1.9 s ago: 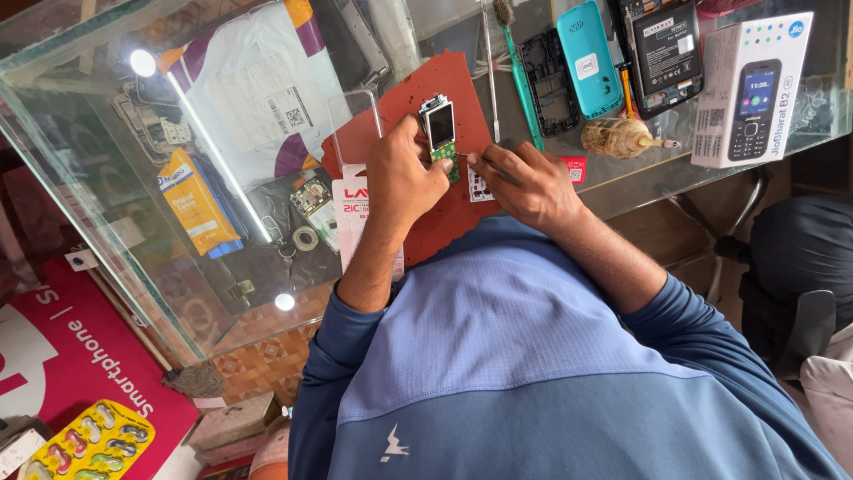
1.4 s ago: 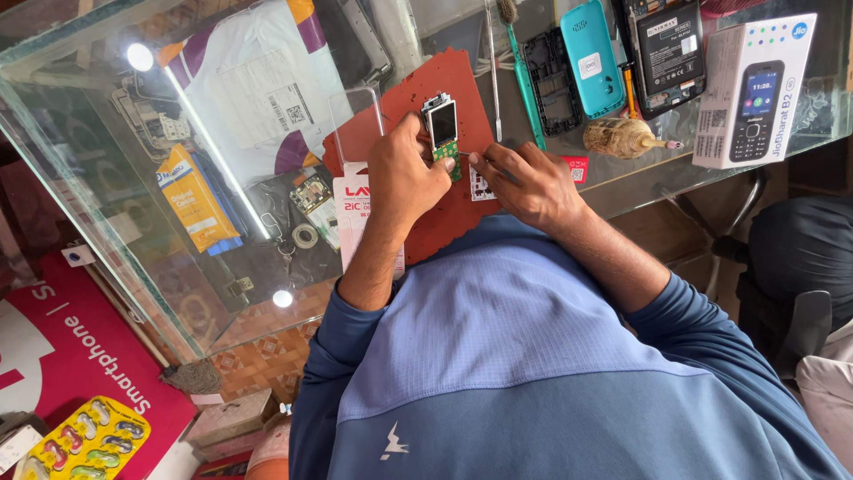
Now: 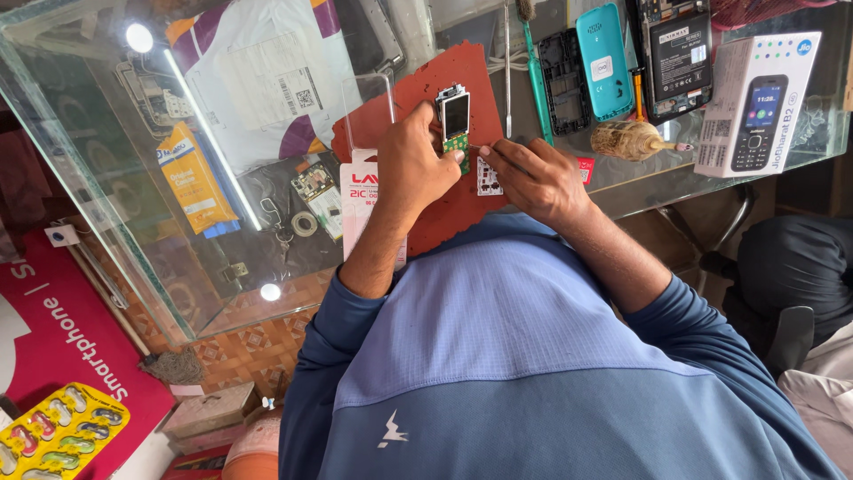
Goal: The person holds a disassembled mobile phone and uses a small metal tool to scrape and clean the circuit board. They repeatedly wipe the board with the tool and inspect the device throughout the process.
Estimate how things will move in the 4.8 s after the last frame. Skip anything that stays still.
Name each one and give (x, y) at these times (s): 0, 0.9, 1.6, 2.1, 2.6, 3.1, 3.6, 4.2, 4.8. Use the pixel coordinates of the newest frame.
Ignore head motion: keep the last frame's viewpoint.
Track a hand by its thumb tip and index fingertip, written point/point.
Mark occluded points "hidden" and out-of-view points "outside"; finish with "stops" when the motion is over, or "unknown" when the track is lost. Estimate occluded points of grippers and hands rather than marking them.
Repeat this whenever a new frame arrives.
right hand: (505, 172)/(485, 147) (508, 170)/(483, 145) (507, 172)/(485, 145) (509, 171)/(483, 145) (508, 173)/(490, 141) (511, 172)/(497, 139) (505, 183)/(495, 139) (511, 176)/(495, 138) (502, 196)/(493, 143)

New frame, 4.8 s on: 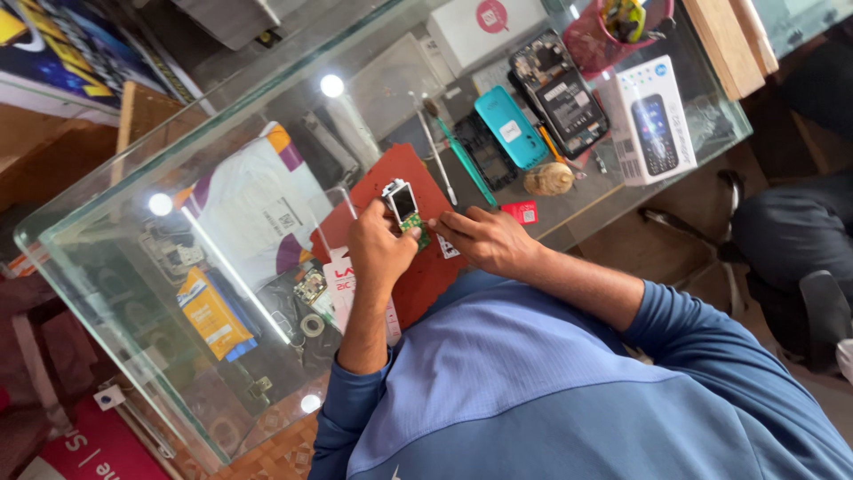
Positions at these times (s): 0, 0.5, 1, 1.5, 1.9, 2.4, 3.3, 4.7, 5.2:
green phone circuit board with screen: (407, 213) (404, 217) (403, 218) (403, 217) (404, 216) (404, 217) (407, 211) (428, 246) (430, 246)
left hand: (417, 228)/(397, 218) (413, 231)/(396, 223) (413, 232)/(396, 222) (411, 232)/(397, 223) (412, 231)/(397, 222) (412, 232)/(397, 222) (415, 227)/(400, 211) (414, 257)/(436, 238) (421, 257)/(444, 251)
right hand: (458, 258)/(432, 219) (452, 246)/(424, 227) (451, 246)/(425, 228) (451, 246)/(425, 227) (451, 251)/(425, 226) (453, 256)/(426, 226) (459, 231)/(436, 214) (437, 255)/(420, 229) (451, 253)/(424, 228)

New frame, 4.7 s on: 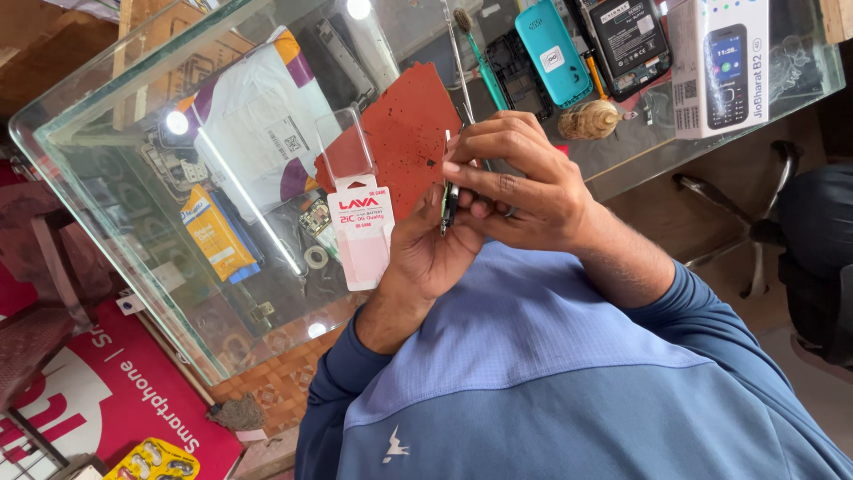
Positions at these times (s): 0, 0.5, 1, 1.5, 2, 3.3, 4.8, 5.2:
green phone circuit board with screen: (448, 187) (450, 187) (431, 178) (401, 159) (405, 155) (410, 154) stops
thin metal tweezers: hidden hidden (480, 169) (461, 114) (459, 111) (487, 120) (454, 158) (453, 159)
left hand: (431, 198)/(457, 178) (439, 198)/(465, 194) (432, 196)/(442, 174) (417, 171)/(398, 157) (419, 168)/(399, 158) (423, 167)/(404, 157) stops
right hand: (457, 199)/(442, 167) (474, 198)/(446, 165) (481, 200)/(460, 135) (467, 142)/(478, 131) (461, 142)/(475, 134) (485, 136)/(494, 131) (461, 167)/(435, 159) (461, 170)/(434, 160)

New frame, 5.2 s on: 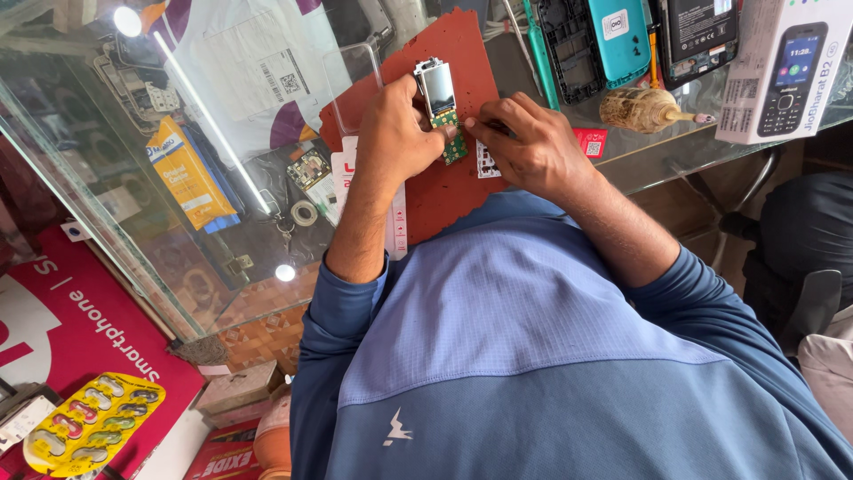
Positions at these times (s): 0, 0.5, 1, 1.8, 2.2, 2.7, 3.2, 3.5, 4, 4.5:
right hand: (493, 138)/(467, 122) (488, 140)/(468, 121) (483, 138)/(470, 123) (481, 140)/(468, 120) (480, 139)/(468, 121) stops

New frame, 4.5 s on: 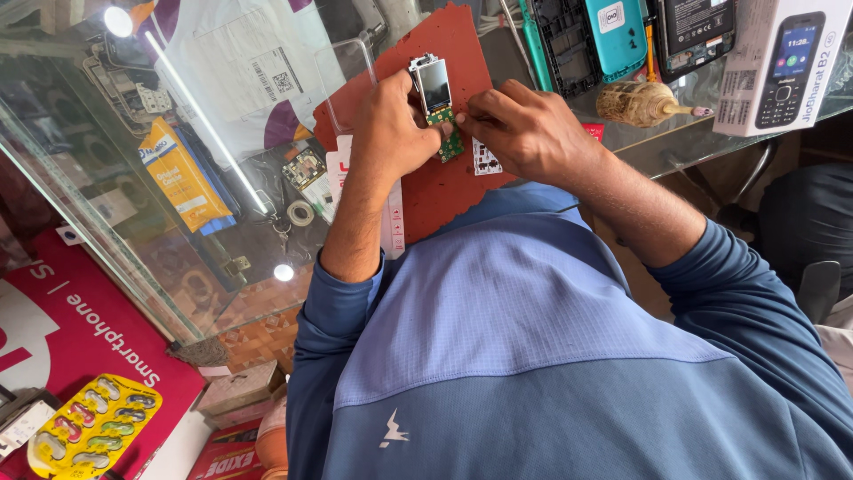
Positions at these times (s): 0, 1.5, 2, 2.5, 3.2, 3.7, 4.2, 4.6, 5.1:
green phone circuit board with screen: (437, 107) (437, 105) (438, 106) (439, 103) (440, 103) (442, 104) (447, 103) (451, 101) (484, 124)
thin metal tweezers: (480, 120) (481, 120) (482, 121) (481, 121) (481, 121) (482, 123) (480, 119) (497, 94) (515, 77)
left hand: (446, 127)/(425, 105) (446, 127)/(426, 104) (447, 126)/(427, 105) (447, 123)/(425, 105) (446, 122)/(425, 106) (448, 121)/(428, 104) (443, 116)/(432, 98) (443, 107)/(430, 82) (466, 140)/(461, 90)
right hand: (473, 128)/(462, 122) (473, 130)/(468, 124) (475, 129)/(468, 123) (474, 132)/(468, 122) (471, 129)/(471, 125) (473, 134)/(471, 127) (473, 131)/(472, 123) (503, 121)/(489, 97) (534, 121)/(528, 93)

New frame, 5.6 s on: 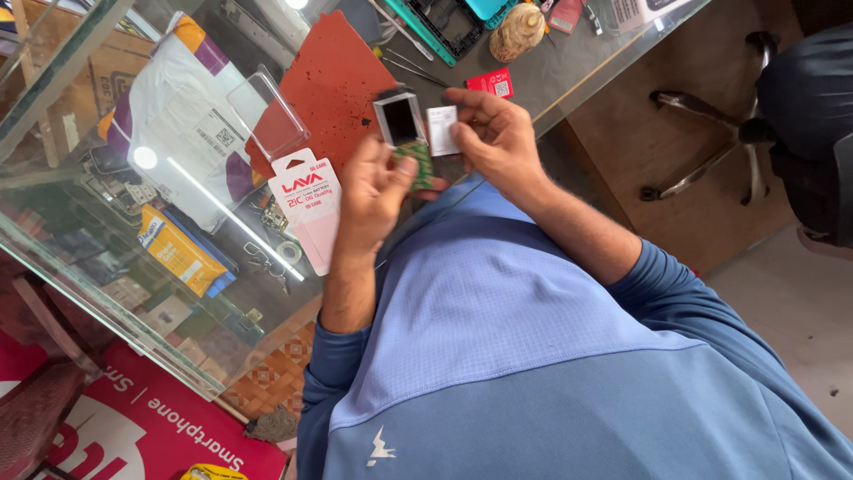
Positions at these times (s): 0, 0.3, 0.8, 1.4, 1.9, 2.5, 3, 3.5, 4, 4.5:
green phone circuit board with screen: (405, 137) (334, 118) (274, 147) (262, 126) (255, 131) stops
small phone battery: (444, 131) (470, 127) (468, 138) (402, 200) (313, 209) (309, 209) (313, 217) (339, 215) (364, 189) (367, 181)
white and pink LAVA packaging card: (311, 211) (311, 211) (311, 211) (311, 211) (311, 211) (293, 214) (295, 220) (325, 219) (360, 224) (366, 221)
clear plastic blister cover: (268, 115) (268, 115) (268, 115) (268, 115) (219, 219) (344, 201) (350, 191) (335, 208) (336, 179) (341, 173)
left hand: (408, 155)/(413, 134) (350, 120)/(340, 109) (289, 166)/(246, 164) (269, 109)/(215, 113) (194, 203)/(213, 197) (323, 215)/(291, 204) (349, 225)/(275, 224) (320, 241)/(302, 209) (318, 247)/(352, 183) (319, 240)/(372, 184)
right hand: (455, 127)/(444, 98) (481, 123)/(471, 96) (476, 133)/(468, 109) (403, 203)/(392, 189) (345, 213)/(312, 198) (352, 184)/(329, 156) (380, 217)/(353, 168) (378, 236)/(338, 193) (378, 228)/(340, 173) (383, 217)/(345, 166)

